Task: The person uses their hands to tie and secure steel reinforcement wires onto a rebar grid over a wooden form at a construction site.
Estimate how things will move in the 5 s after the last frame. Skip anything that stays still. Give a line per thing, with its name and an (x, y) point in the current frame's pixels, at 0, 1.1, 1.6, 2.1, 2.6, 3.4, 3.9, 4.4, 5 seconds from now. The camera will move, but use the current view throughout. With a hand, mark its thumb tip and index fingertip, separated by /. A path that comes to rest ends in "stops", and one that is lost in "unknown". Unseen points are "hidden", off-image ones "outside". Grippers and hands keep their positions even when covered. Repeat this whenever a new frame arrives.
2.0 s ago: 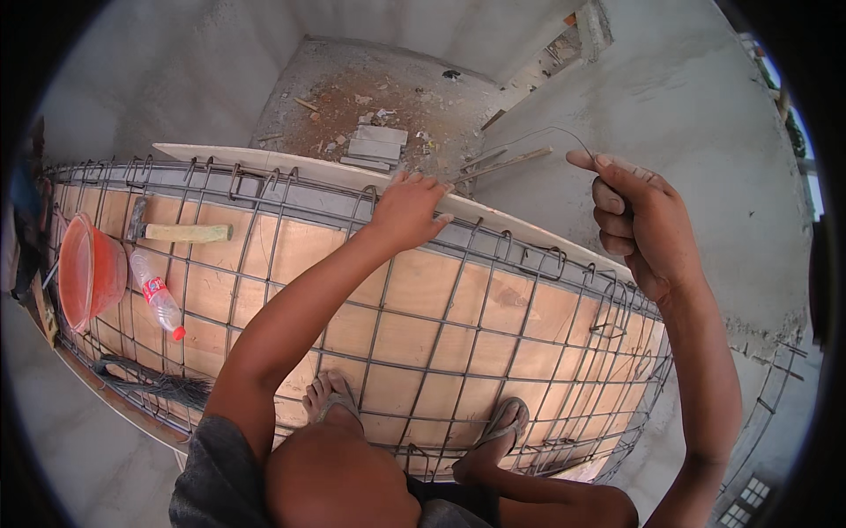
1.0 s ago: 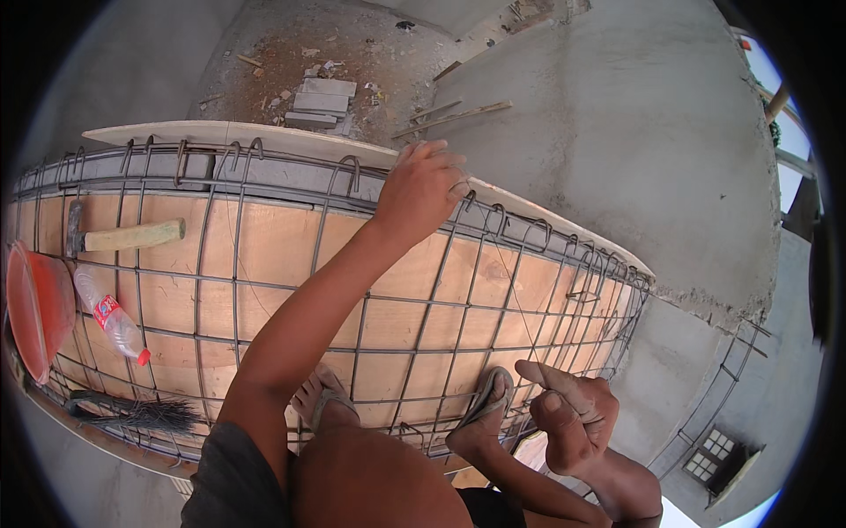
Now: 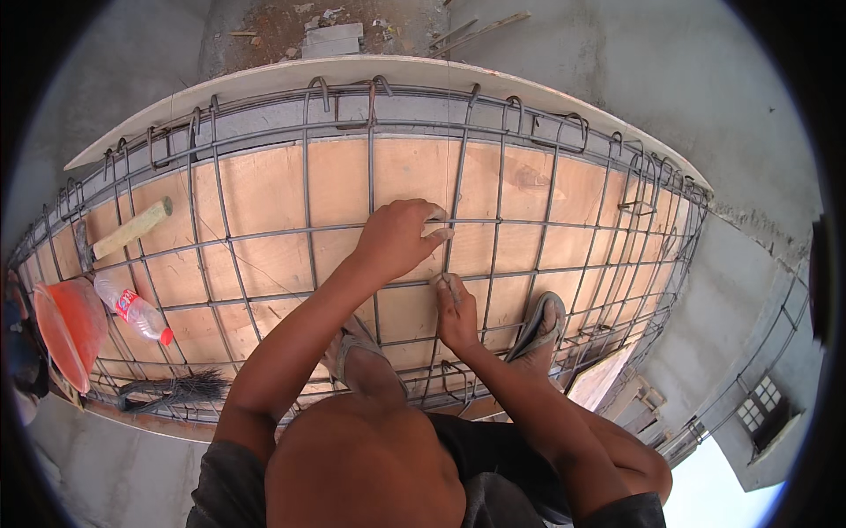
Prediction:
thin steel tie wire: (446, 251) (444, 253) (484, 169) (449, 168) (461, 264) (416, 184) (438, 159) (457, 179) (448, 217)
left hand: (446, 234)/(439, 220) (427, 307)/(425, 295) (428, 265)/(424, 250) (435, 251)/(429, 230) (471, 349)/(468, 348) (463, 93)/(455, 81) (471, 82)/(466, 71) (481, 91)/(472, 75) (436, 224)/(435, 213)
right hand: (442, 281)/(435, 280) (451, 206)/(438, 195) (509, 133)/(498, 115) (445, 191)/(440, 182) (452, 251)/(456, 247) (407, 230)/(402, 226) (440, 224)/(436, 221) (452, 229)/(447, 227) (462, 215)/(467, 213)

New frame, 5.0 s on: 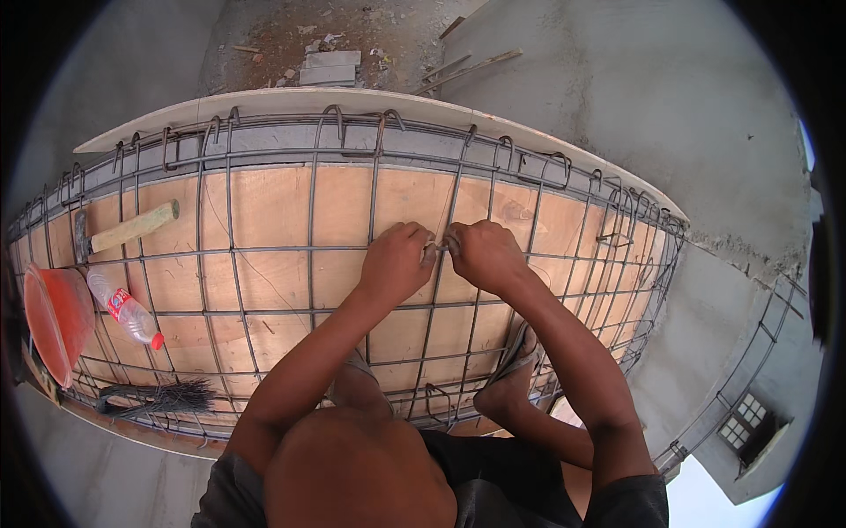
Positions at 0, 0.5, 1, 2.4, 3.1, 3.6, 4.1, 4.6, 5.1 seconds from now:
thin steel tie wire: (440, 246) (437, 236) (437, 244) (427, 246) (458, 214) (440, 223) (449, 239) (428, 209) (450, 213)
left hand: (428, 252)/(428, 241) (434, 256)/(426, 242) (429, 256)/(422, 252) (429, 249)/(421, 245) (434, 237)/(424, 243) (434, 227)/(421, 228) (444, 244)/(432, 240) (436, 223)/(428, 220) (446, 231)/(437, 224)
right hand: (453, 244)/(457, 242) (446, 230)/(453, 225) (456, 218)/(461, 207) (420, 298)/(429, 285) (510, 151)/(474, 169) (447, 228)/(432, 214) (465, 242)/(473, 232) (423, 177)/(423, 169) (464, 220)/(445, 200)

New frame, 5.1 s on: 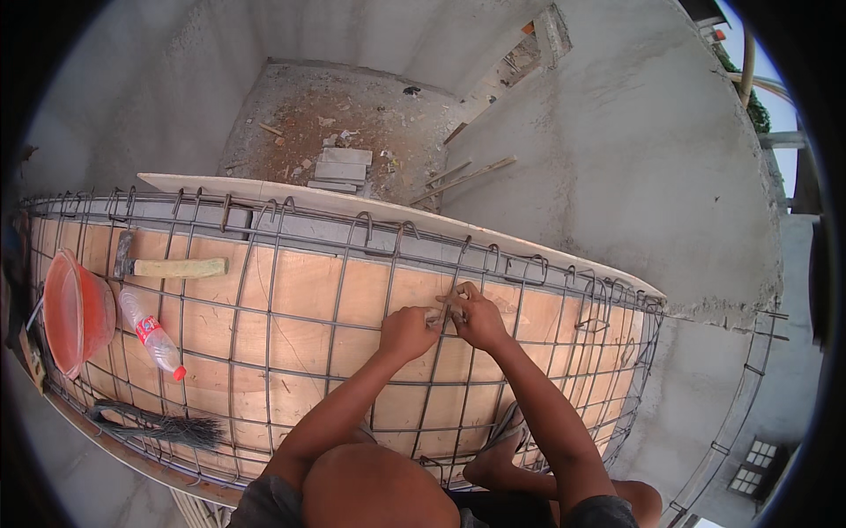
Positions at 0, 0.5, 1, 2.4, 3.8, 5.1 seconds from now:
thin steel tie wire: (444, 309) (445, 327) (455, 295) (451, 273) (451, 268) (455, 267)
left hand: (440, 324)/(433, 319) (442, 328)/(437, 323) (438, 320)/(434, 312) (444, 273)/(444, 279) (440, 272)/(445, 269) (441, 271)/(449, 255)
right hand: (456, 316)/(441, 299) (462, 332)/(463, 334) (473, 273)/(478, 271) (456, 262)/(454, 261) (451, 257)/(449, 258) (462, 259)/(476, 262)

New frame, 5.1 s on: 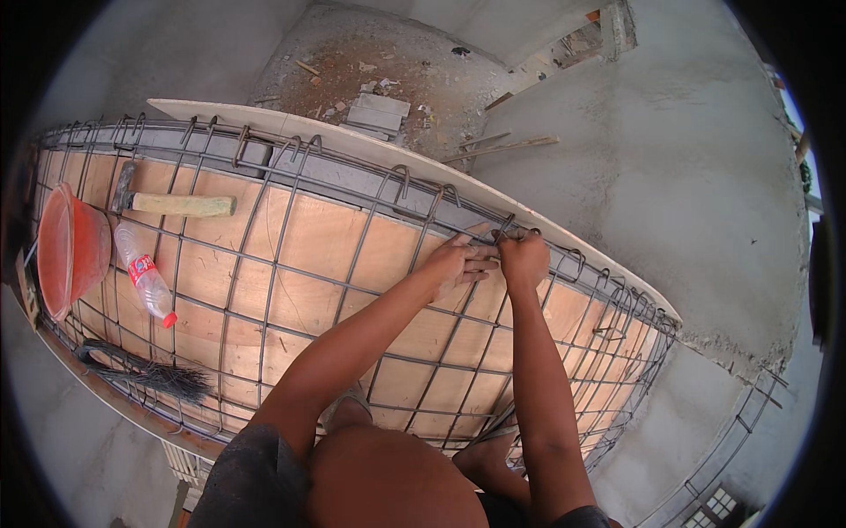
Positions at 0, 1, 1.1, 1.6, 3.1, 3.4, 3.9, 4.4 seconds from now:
thin steel tie wire: (490, 243) (480, 265) (480, 267) (493, 247) hidden hidden hidden hidden
thin steel tie wire: (275, 257) (275, 257) (275, 257) (275, 257) (272, 291) (234, 290) (271, 334) (293, 341)
left hand: (476, 245)/(486, 229) (472, 244)/(476, 261) (472, 248)/(478, 265) (472, 247)/(477, 232) (219, 203)/(231, 215) (219, 290)/(235, 306) (242, 361)/(247, 383) (211, 383)/(219, 406)
right hand: (500, 236)/(513, 243) (482, 274)/(482, 248) (479, 274)/(478, 251) (500, 234)/(502, 248) (409, 285)/(410, 278) (406, 306)/(407, 301) (295, 339)/(291, 315) (325, 350)/(322, 335)

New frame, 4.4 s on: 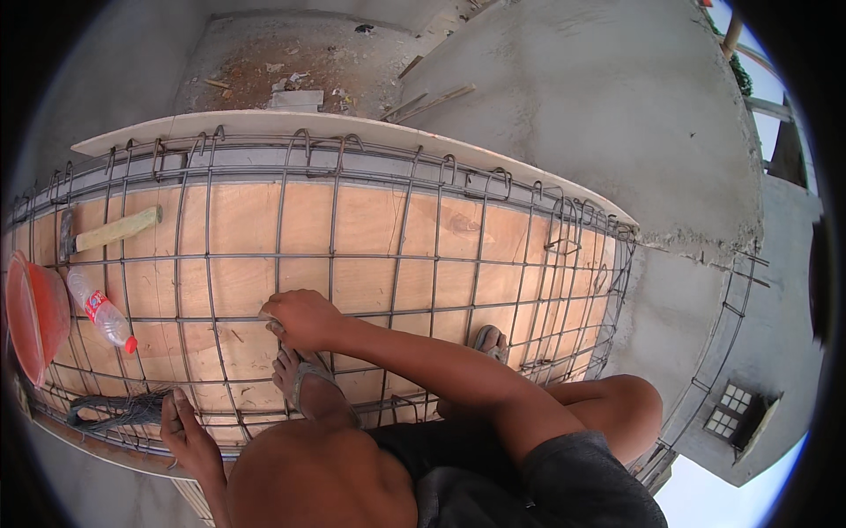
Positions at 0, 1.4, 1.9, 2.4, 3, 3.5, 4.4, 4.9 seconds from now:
thin steel tie wire: (251, 330) (239, 243) (246, 341) (196, 212) (224, 240) (207, 276) (223, 320) (205, 293)
left hand: (180, 387)/(193, 409) (234, 378)/(249, 394) (231, 387)/(246, 399) (186, 308)/(170, 301) (218, 272)/(210, 265) (192, 329)/(188, 331) (220, 429)/(221, 429) (201, 419)/(219, 440)
right hand: (280, 327)/(274, 313) (238, 95)/(229, 97) (227, 272)/(222, 279) (208, 176)/(205, 179) (212, 208)/(213, 214) (215, 224)/(220, 221) (191, 231)/(198, 233) (179, 210)/(189, 191)

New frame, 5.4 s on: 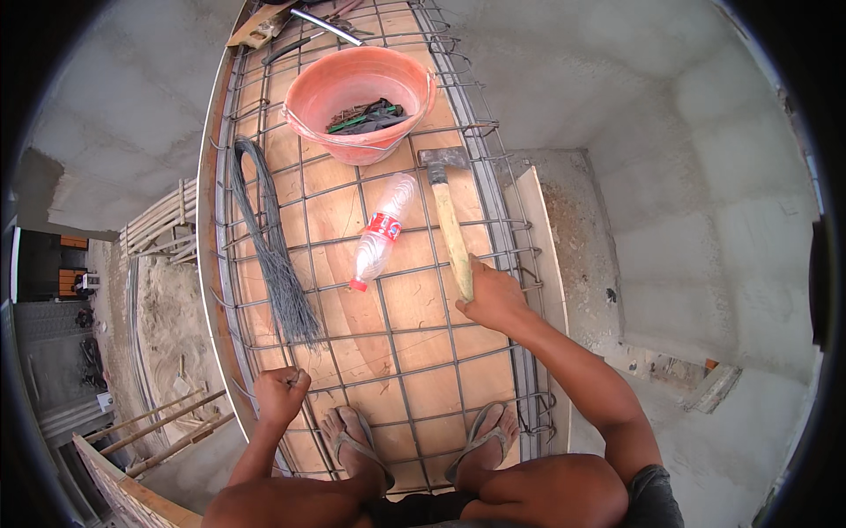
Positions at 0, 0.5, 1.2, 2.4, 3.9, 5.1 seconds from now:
wooden-handled hammer: (449, 224) (449, 216) (451, 207) stops
thin steel tie wire: (386, 337) (383, 320) (393, 313) (390, 335) (460, 337) (430, 299)
left hand: (300, 372)/(294, 385) (296, 359)/(289, 369) (289, 359)/(278, 374) (331, 325)/(314, 336) (484, 322)/(484, 298) (431, 316)/(425, 317)
right hand: (461, 303)/(474, 256) (462, 274)/(473, 236) (473, 282)/(474, 269) (409, 353)/(403, 343) (458, 366)/(456, 356) (480, 324)/(475, 324)

